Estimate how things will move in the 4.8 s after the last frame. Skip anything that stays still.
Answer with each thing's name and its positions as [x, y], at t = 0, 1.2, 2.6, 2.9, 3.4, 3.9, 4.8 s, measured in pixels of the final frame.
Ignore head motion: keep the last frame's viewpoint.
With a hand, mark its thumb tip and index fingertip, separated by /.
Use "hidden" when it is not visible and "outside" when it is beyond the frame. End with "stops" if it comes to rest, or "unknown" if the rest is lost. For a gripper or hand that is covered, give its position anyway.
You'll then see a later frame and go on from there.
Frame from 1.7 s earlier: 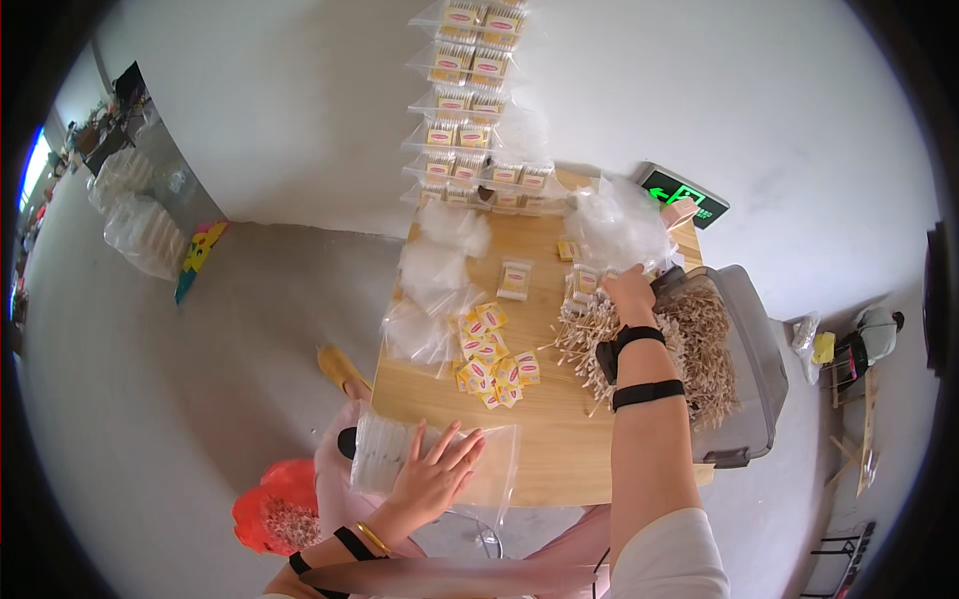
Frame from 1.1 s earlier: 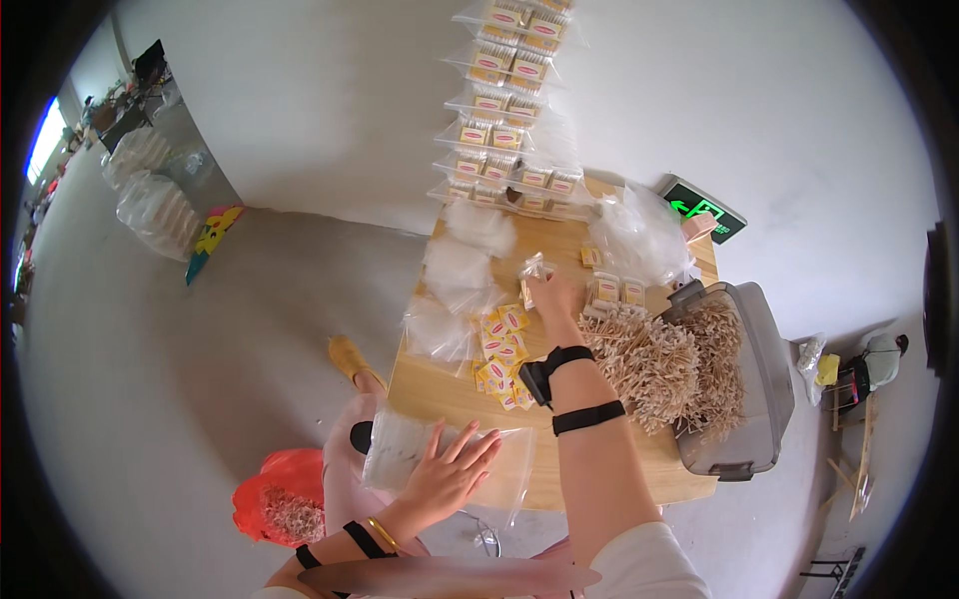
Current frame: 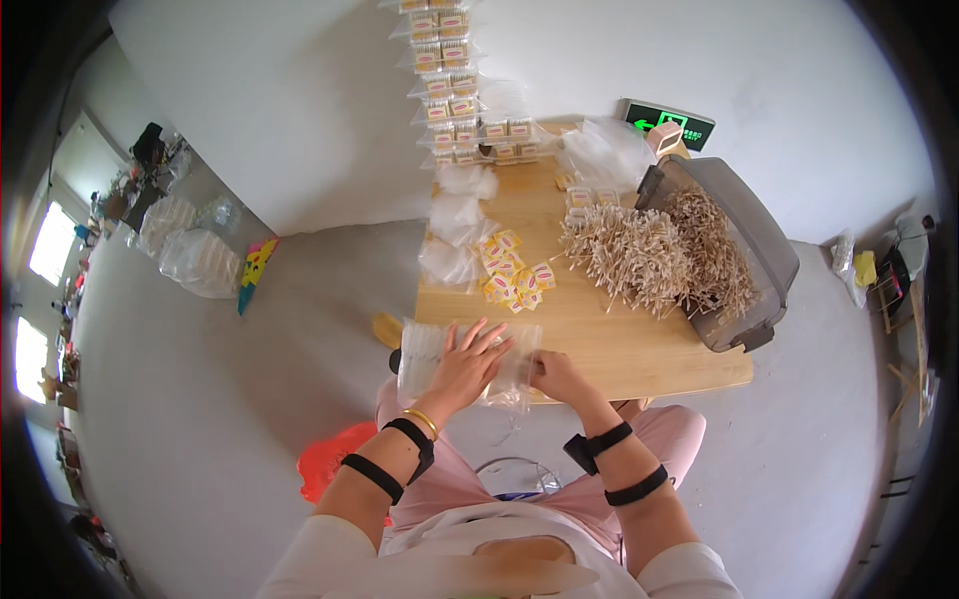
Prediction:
large clear zip bag: [468, 364] [459, 366] [451, 367] [457, 367] [452, 372] stops
small packs of cotton swabs: [608, 198] [608, 198] [608, 198] [608, 198] [608, 198] [614, 206] [550, 266]
left hand: [498, 363]/[511, 340] [522, 426]/[517, 424] [489, 383]/[485, 337] [490, 381]/[493, 342] [483, 379]/[489, 348] [490, 387]/[495, 357] [486, 385]/[488, 354]
right hand: [525, 382]/[531, 367] [485, 392]/[489, 383] [491, 394]/[479, 373] [485, 385]/[480, 369] [559, 256]/[559, 259] [609, 206]/[623, 203] [562, 284]/[577, 265]

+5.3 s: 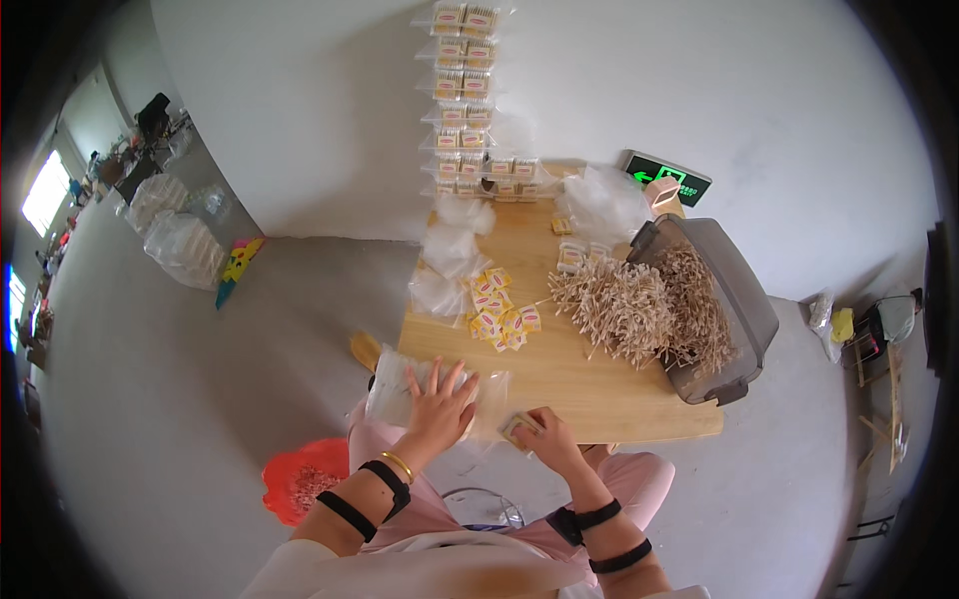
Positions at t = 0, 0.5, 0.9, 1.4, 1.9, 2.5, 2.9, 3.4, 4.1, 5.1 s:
small packs of cotton swabs: [521, 431] [486, 398] [483, 400] hidden hidden hidden hidden hidden hidden hidden
small packs of cotton swabs: [571, 256] [571, 256] [571, 256] [571, 256] [571, 256] [573, 260] [547, 251] [569, 379] [483, 402] [475, 402]
left hand: [472, 406]/[475, 377] [478, 402]/[472, 365] [475, 402]/[469, 367] [496, 409]/[496, 374] [499, 413]/[492, 378] [504, 423]/[499, 388] [507, 421]/[500, 387] [504, 410]/[499, 377] [498, 405]/[492, 374] [490, 442]/[478, 444]
right hand: [516, 429]/[526, 412] [488, 381]/[477, 369] [483, 417]/[489, 396] [487, 404]/[496, 383] [518, 389]/[517, 382] [569, 261]/[586, 253] [541, 256]/[561, 239] [576, 390]/[582, 371] [480, 421]/[474, 407] [469, 410]/[461, 404]

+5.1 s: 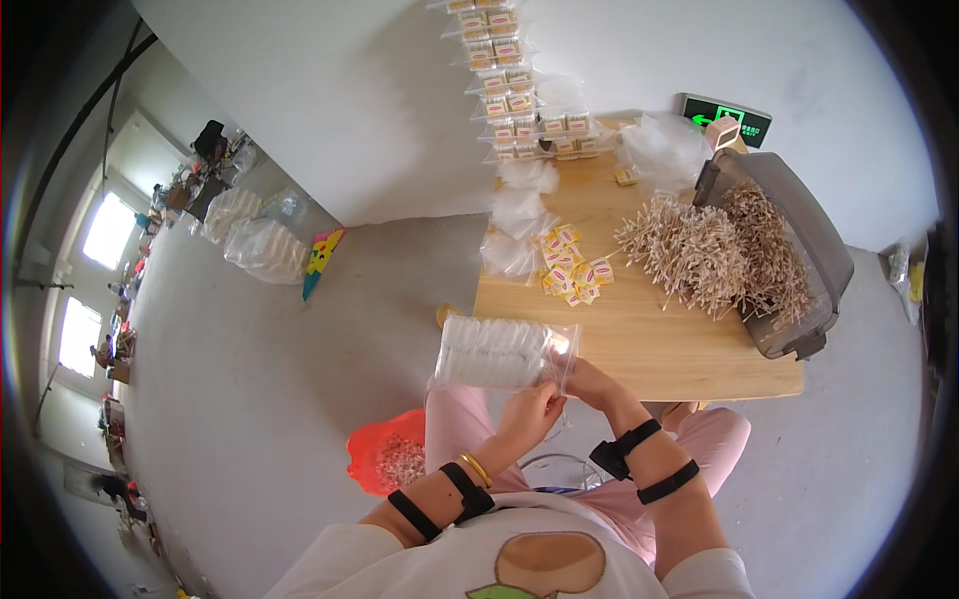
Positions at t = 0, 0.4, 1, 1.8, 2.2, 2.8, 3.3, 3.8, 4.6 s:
small packs of cotton swabs: [664, 199] [664, 199] [664, 199] [664, 199] [664, 199] [672, 212] [659, 274] [592, 373] [551, 362]
left hand: [564, 399]/[552, 402] [557, 397]/[547, 395] [547, 375]/[534, 325] [547, 371]/[559, 343] [547, 377]/[556, 351] [552, 384]/[562, 356] [553, 371]/[562, 345] [550, 363]/[555, 334] [553, 381]/[545, 383]
right hand: [544, 367]/[537, 363] [546, 380]/[551, 361] [544, 387]/[546, 366] [551, 380]/[554, 357] [666, 176]/[667, 177] [661, 217]/[682, 216] [655, 285]/[665, 265] [589, 374]/[596, 365] [548, 386]/[549, 371]

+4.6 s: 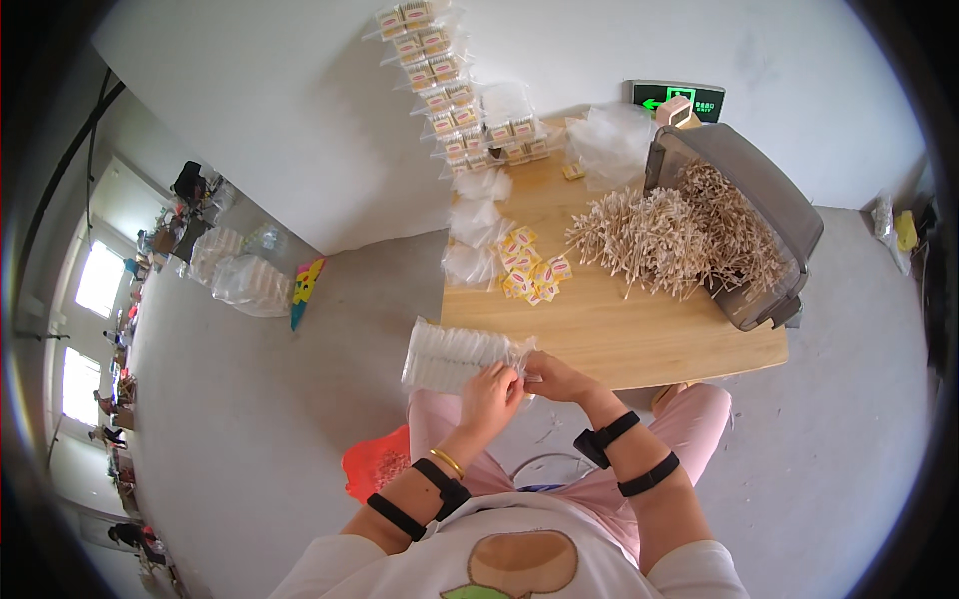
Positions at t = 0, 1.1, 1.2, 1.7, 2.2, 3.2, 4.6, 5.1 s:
large clear zip bag: [468, 361] [462, 364] [464, 363] [490, 374] [532, 351] [538, 359] [533, 333] [527, 328]
small packs of cotton swabs: [518, 364] hidden hidden [491, 376] hidden hidden hidden hidden
left hand: [519, 381]/[512, 384] [523, 378]/[514, 375] [521, 378]/[513, 378] [461, 331]/[452, 344] [489, 339]/[474, 315] [511, 311]/[504, 285] [511, 310]/[511, 332] [503, 298]/[509, 315]
right hand: [519, 387]/[519, 373] [527, 362]/[531, 354] [525, 359]/[530, 348] [521, 350]/[540, 338] [570, 312]/[586, 310] [531, 351]/[538, 332] [527, 335]/[532, 333] [523, 336]/[509, 304]

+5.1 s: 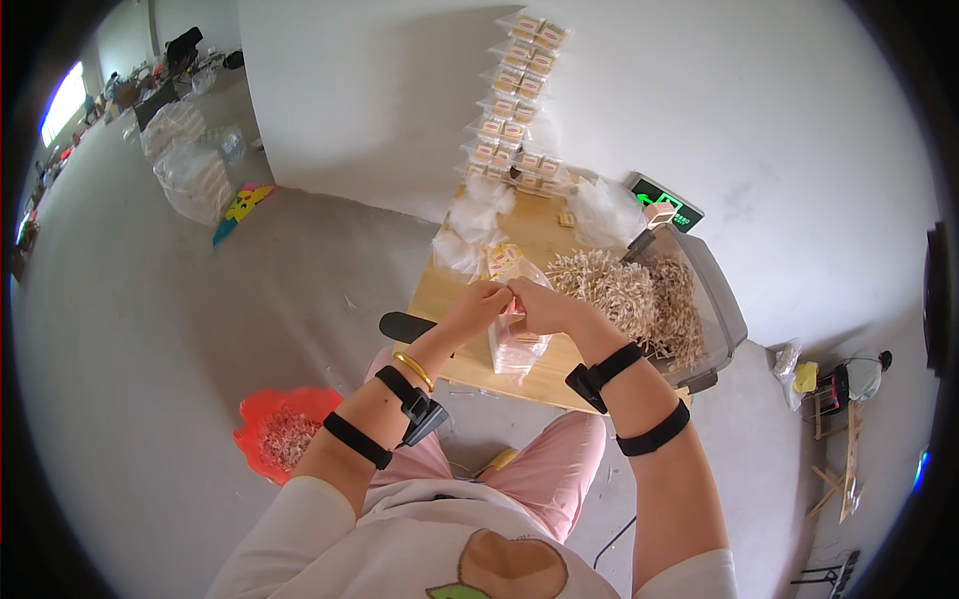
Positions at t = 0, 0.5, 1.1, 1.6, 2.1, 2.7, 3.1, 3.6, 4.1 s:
large clear zip bag: [517, 326] [527, 324] [521, 326] [531, 325] [531, 343] [515, 343] [523, 335] [545, 329] [516, 332]
left hand: [511, 293]/[508, 310] [536, 280]/[533, 297] [517, 302]/[494, 316] [523, 303]/[513, 309] [534, 313]/[543, 321] [508, 325]/[507, 334] [526, 366]/[509, 314] [532, 362]/[524, 310] [501, 346]/[504, 288]
right hand: [508, 333]/[504, 301] [513, 325]/[510, 307] [512, 326]/[518, 310] [525, 318]/[528, 296] [536, 339]/[527, 321] [501, 346]/[509, 331] [509, 336]/[519, 335] [586, 303]/[583, 290] [559, 317]/[557, 304]

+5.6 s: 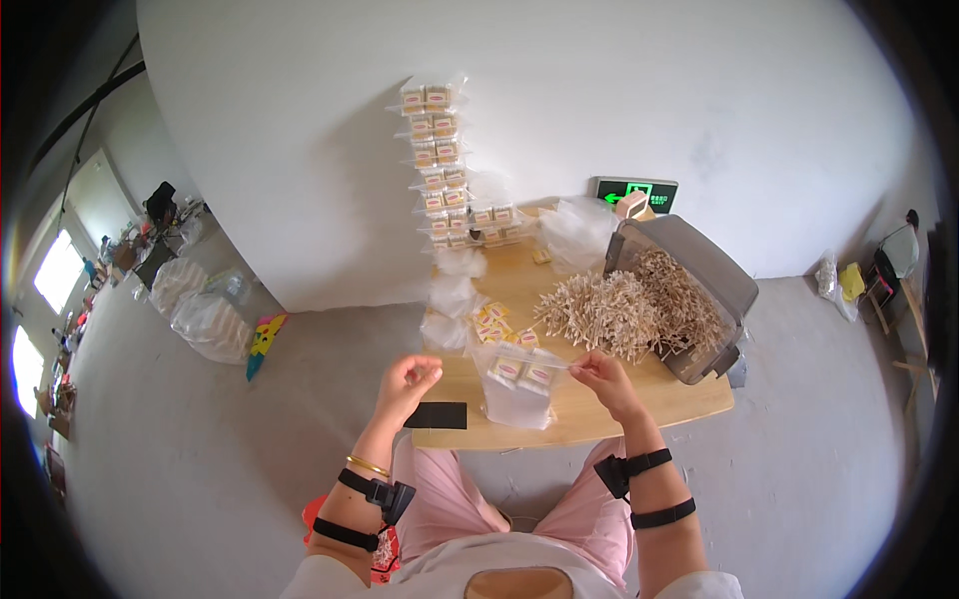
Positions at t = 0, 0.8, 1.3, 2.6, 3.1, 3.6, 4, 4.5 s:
left hand: [447, 374]/[441, 365] [510, 357]/[509, 348] [506, 357]/[507, 350] [501, 372]/[499, 364] [506, 361]/[506, 349] stops
right hand: [575, 367]/[575, 367] [536, 362]/[539, 352] [536, 361]/[541, 357] [532, 370]/[534, 364] [535, 363]/[538, 349] stops

